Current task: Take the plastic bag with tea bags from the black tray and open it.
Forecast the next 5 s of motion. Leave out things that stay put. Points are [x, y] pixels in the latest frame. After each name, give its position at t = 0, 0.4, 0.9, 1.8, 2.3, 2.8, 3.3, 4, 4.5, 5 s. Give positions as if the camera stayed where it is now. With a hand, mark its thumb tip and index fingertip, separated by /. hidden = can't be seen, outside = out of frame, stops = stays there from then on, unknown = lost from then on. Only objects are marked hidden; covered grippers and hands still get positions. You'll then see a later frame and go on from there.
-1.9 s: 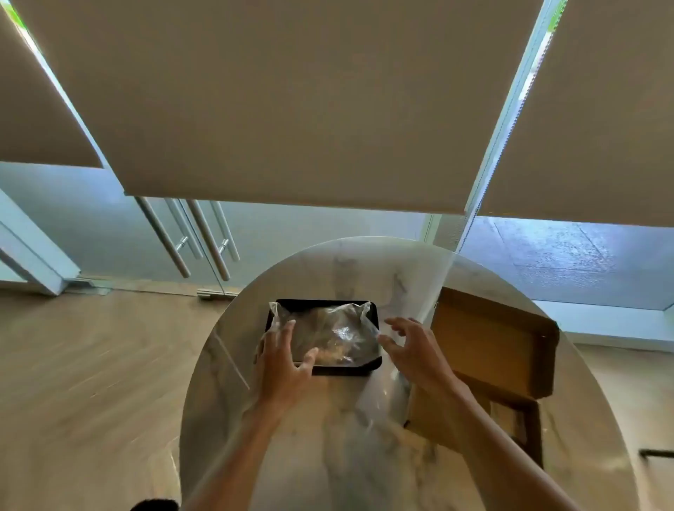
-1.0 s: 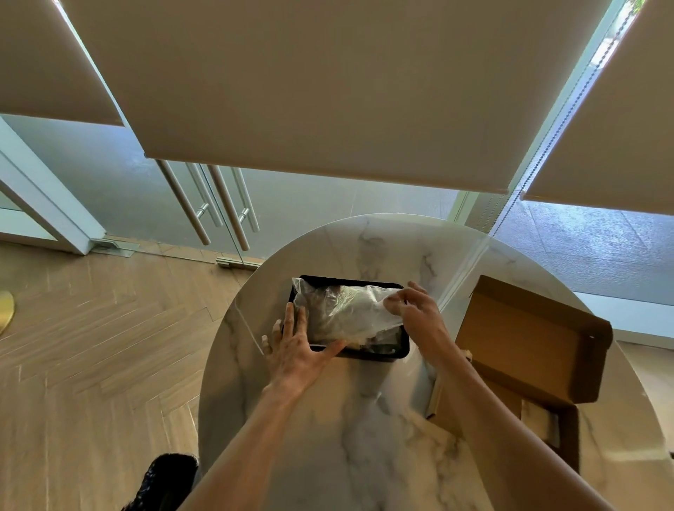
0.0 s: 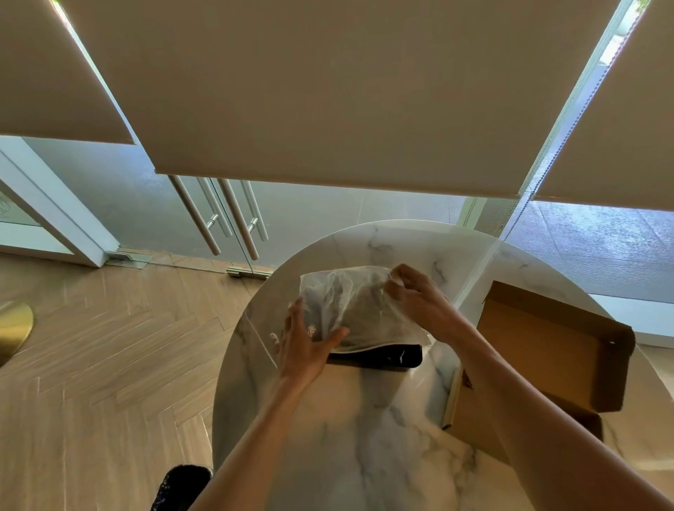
clear plastic zip bag of tea bags: [358, 310] [374, 316] [381, 393] [355, 425] [360, 402] [363, 390] [367, 379] [382, 371] [379, 409] [376, 428]
black plastic tray: [369, 348] [369, 348] [369, 348] [357, 332] [357, 286] [359, 265] stops
brown cardboard box: [539, 374] [539, 374] [539, 374] [539, 374] [539, 374] [539, 374] [542, 378] [553, 369] stops
left hand: [348, 325]/[300, 293] [338, 304]/[327, 288] [336, 373]/[328, 363] [376, 473]/[367, 407] [367, 447]/[365, 388] [369, 425]/[367, 374] [388, 419]/[372, 364] [396, 407]/[385, 352] [419, 407]/[418, 398] [430, 434]/[431, 420]
right hand: [387, 283]/[387, 289] [415, 298]/[402, 281] [421, 384]/[408, 347] [396, 387]/[398, 361] [388, 314]/[387, 309] [408, 306]/[411, 295] [490, 450]/[484, 447] [433, 398]/[432, 369] [435, 423]/[439, 398] [434, 445]/[430, 432]

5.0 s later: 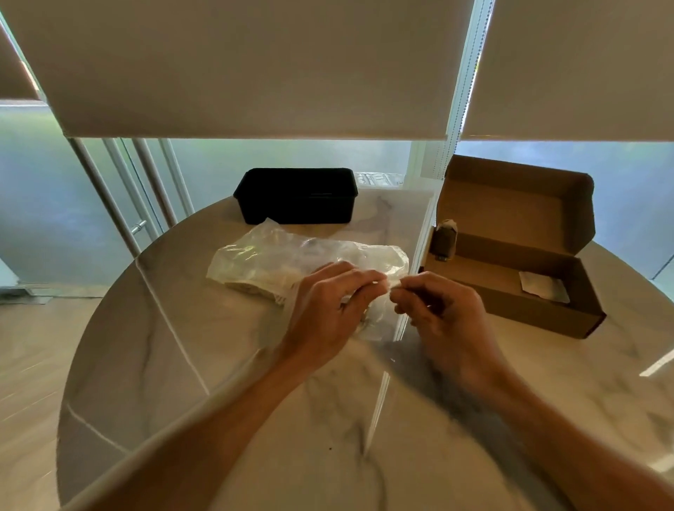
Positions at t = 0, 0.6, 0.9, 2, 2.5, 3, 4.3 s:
clear plastic zip bag of tea bags: [311, 270] [307, 281] [304, 273] [314, 276] [320, 273] [324, 281] [318, 288]
left hand: [386, 282]/[384, 273] [376, 296]/[373, 292] [383, 292]/[381, 281] [356, 275]/[359, 264] [362, 279]/[364, 268] [344, 271]/[343, 261] [325, 265]/[324, 250]
right hand: [393, 300]/[385, 287] [390, 306]/[381, 292] [387, 300]/[380, 289] [391, 292]/[396, 262] [382, 290]/[380, 277] [400, 286]/[399, 274] [362, 291]/[374, 267]

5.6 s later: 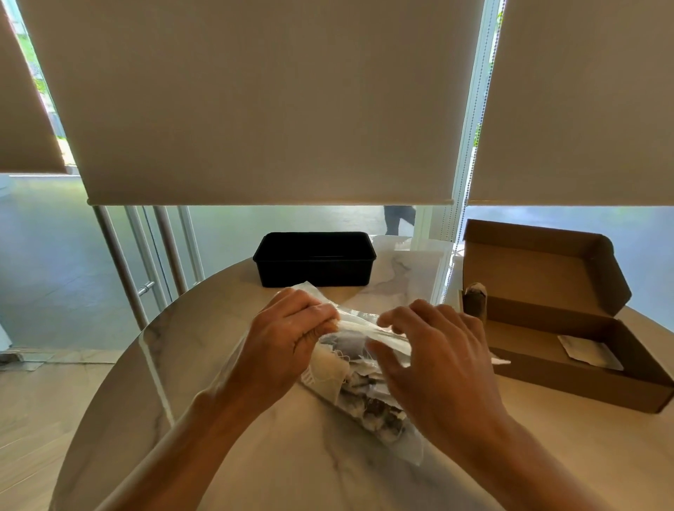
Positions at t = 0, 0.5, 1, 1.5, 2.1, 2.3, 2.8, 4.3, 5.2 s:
clear plastic zip bag of tea bags: [348, 360] [338, 360] [333, 356] [321, 355] [319, 358] [317, 358] [323, 364] [350, 359] [325, 339]
left hand: [336, 315]/[335, 308] [320, 311]/[319, 302] [304, 304]/[304, 294] [304, 306]/[303, 300] [273, 304]/[279, 293] [270, 301]/[275, 291] [289, 305]/[291, 282] [269, 322]/[298, 287] [218, 307]/[232, 262]
right hand: [364, 344]/[374, 326] [352, 336]/[353, 330] [354, 336]/[356, 331] [323, 332]/[329, 324] [328, 337]/[334, 328] [329, 334]/[333, 326] [334, 325]/[332, 321] [389, 357]/[390, 290] [368, 384]/[380, 347]

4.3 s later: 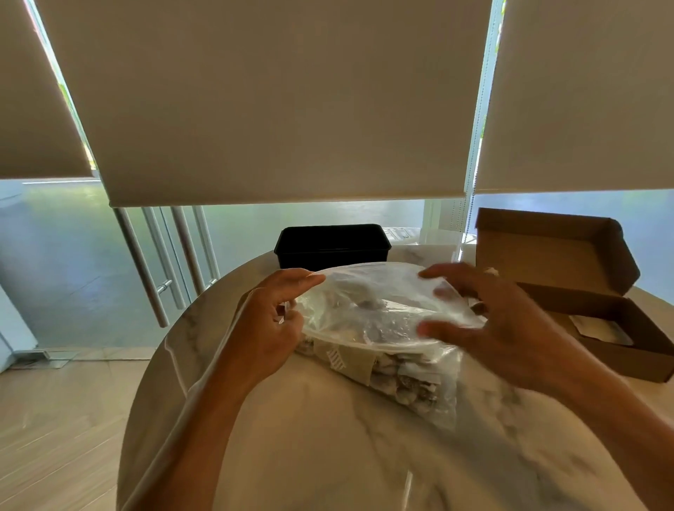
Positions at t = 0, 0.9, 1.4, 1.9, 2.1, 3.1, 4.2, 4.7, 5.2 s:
clear plastic zip bag of tea bags: [377, 335] [350, 320] [331, 318] [333, 369] [336, 369] [389, 344] [393, 296] [391, 297] [386, 303]
left hand: [298, 306]/[325, 273] [251, 293]/[262, 252] [211, 306]/[237, 280] [214, 319]/[241, 311] [222, 317]/[255, 307] [318, 358]/[345, 330] [350, 358]/[365, 298] [345, 366]/[362, 298] [337, 353]/[353, 288]
right hand: [415, 329]/[412, 270] [392, 359]/[400, 328] [408, 321]/[382, 293] [355, 308]/[375, 315] [360, 307]/[368, 308] [362, 259]/[356, 259] [375, 175]/[370, 173] [373, 183]/[368, 184] [390, 249]/[415, 264]

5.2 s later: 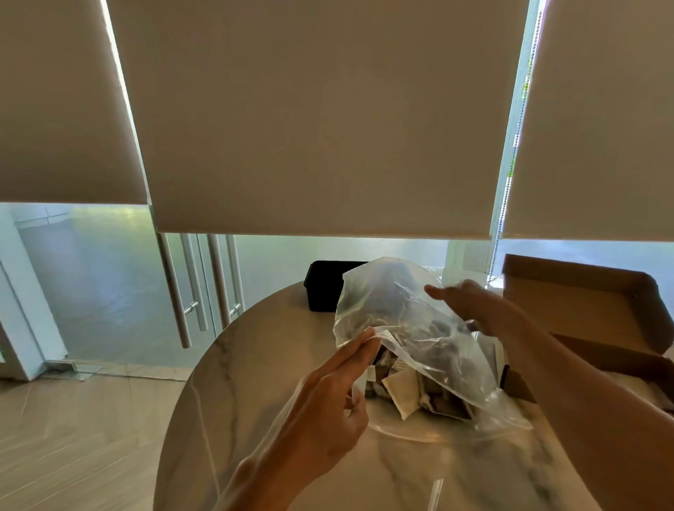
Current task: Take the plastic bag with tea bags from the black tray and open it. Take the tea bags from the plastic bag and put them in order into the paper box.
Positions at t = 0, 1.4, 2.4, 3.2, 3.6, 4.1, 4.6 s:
clear plastic zip bag of tea bags: [416, 348] [398, 363] [418, 369] [423, 366] [432, 371] [441, 379] [448, 394]
brown cardboard box: [588, 339] [588, 339] [588, 339] [588, 339] [591, 344] [652, 388] outside
left hand: [365, 393]/[385, 330] [365, 399]/[390, 338] [370, 410]/[392, 345] [375, 426]/[398, 345] [380, 426]/[398, 342] [381, 429]/[405, 347] [381, 428]/[407, 345]
right hand: [418, 291]/[442, 307] [351, 290]/[350, 285] [361, 275]/[356, 257] [475, 413]/[475, 341] [593, 403]/[576, 379] [644, 464]/[618, 431] [550, 472]/[526, 447]

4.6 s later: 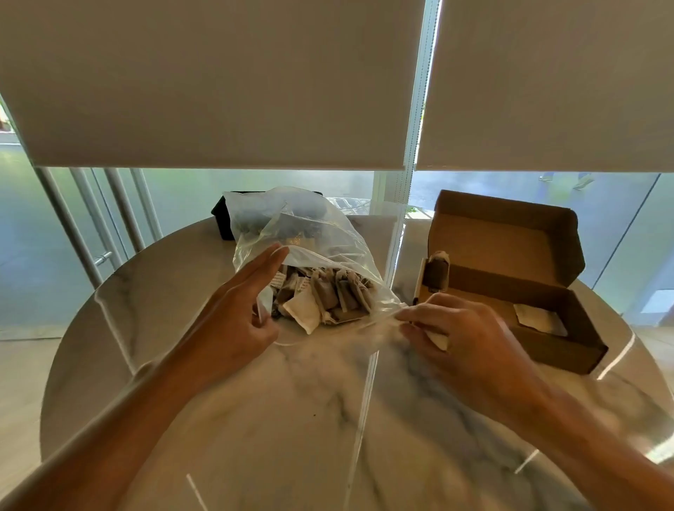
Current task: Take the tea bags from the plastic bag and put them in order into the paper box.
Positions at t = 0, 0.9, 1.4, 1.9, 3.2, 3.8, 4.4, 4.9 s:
clear plastic zip bag of tea bags: [309, 269] [298, 262] [328, 261] stops
tea bag with string and tag: [303, 309] [353, 255] [377, 229] [438, 192] [503, 278] [499, 281] [513, 282] [493, 273]
left hand: [275, 322]/[293, 245] [287, 284]/[290, 270] [394, 219]/[393, 211] [452, 180]/[449, 182] [529, 262]/[512, 247] [504, 255]/[501, 257] [523, 252]/[523, 256] [502, 247]/[497, 244]
right hand: [398, 328]/[387, 316] [361, 263]/[354, 272] [391, 256]/[381, 249] [438, 338]/[431, 344] [492, 220]/[494, 204] [505, 205]/[496, 194] [511, 218]/[502, 208] [549, 319]/[545, 325]

